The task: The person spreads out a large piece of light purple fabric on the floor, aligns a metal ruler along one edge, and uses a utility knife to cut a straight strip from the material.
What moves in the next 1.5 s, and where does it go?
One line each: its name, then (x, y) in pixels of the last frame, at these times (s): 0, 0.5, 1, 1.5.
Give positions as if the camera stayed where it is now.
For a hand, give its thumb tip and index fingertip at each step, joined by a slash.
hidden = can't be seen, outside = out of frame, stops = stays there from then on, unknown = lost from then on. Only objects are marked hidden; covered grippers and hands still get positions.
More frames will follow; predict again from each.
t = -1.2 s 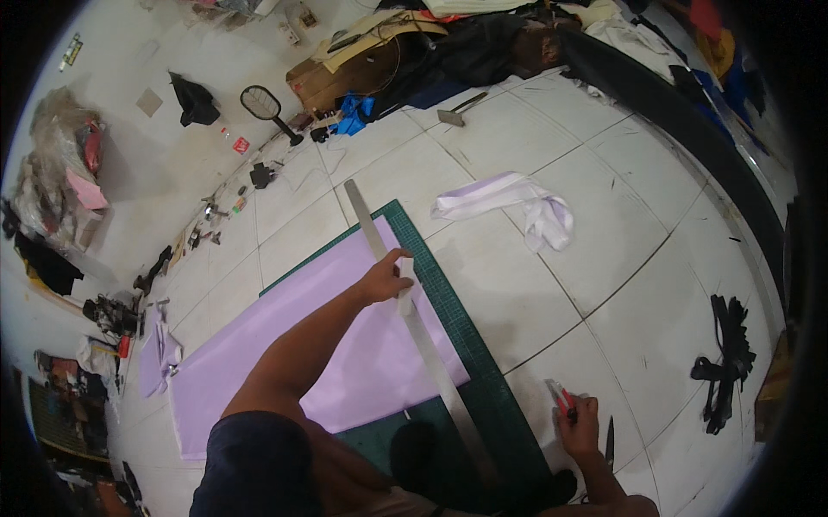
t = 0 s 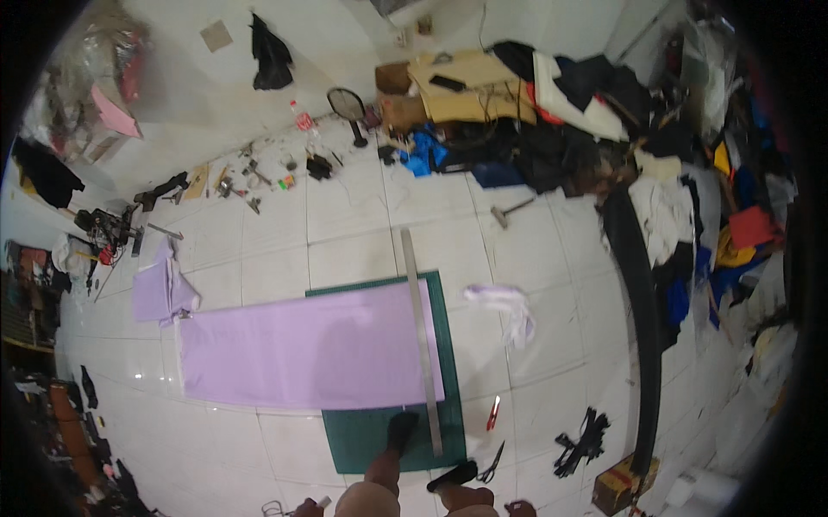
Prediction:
small white object: (323, 503) (340, 459) (404, 423) (419, 313)
left hand: (322, 501)/(320, 494) (343, 463)/(342, 466) (414, 420)/(404, 422) (429, 308)/(425, 319)
right hand: (507, 508)/(513, 505) (534, 458)/(533, 455) (572, 319)/(575, 326) (515, 181)/(520, 184)

